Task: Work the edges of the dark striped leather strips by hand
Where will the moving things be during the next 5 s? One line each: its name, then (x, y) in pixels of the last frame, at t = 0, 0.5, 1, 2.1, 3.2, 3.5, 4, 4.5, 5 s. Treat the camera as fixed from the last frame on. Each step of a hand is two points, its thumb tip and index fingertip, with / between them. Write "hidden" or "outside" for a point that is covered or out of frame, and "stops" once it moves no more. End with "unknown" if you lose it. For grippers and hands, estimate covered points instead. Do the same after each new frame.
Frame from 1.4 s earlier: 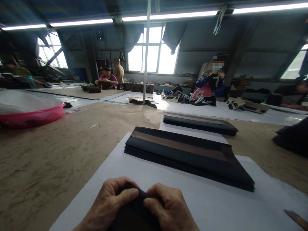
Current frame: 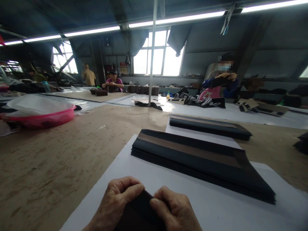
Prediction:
left hand: (144, 185)/(141, 193) (144, 191)/(144, 194) (143, 195)/(143, 200) (143, 197)/(135, 210) (144, 191)/(144, 193) (144, 188)/(143, 194) (140, 191)/(138, 200) (142, 184)/(140, 193) (145, 186)/(140, 198)
right hand: (153, 199)/(158, 212) (154, 197)/(156, 211) (151, 194)/(147, 192) (150, 193)/(149, 200) (153, 197)/(152, 205) (153, 197)/(153, 205) (151, 200)/(153, 209) (151, 203)/(149, 206) (148, 196)/(147, 203)

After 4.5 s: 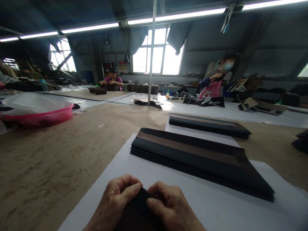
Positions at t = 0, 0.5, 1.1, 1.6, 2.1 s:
left hand: (142, 183)/(139, 192) (144, 185)/(140, 197) (142, 180)/(139, 191) (142, 184)/(137, 194) (132, 192)/(142, 186)
right hand: (151, 202)/(148, 205) (147, 195)/(146, 202) (146, 192)/(144, 196) (146, 188)/(146, 199) (158, 197)/(148, 197)

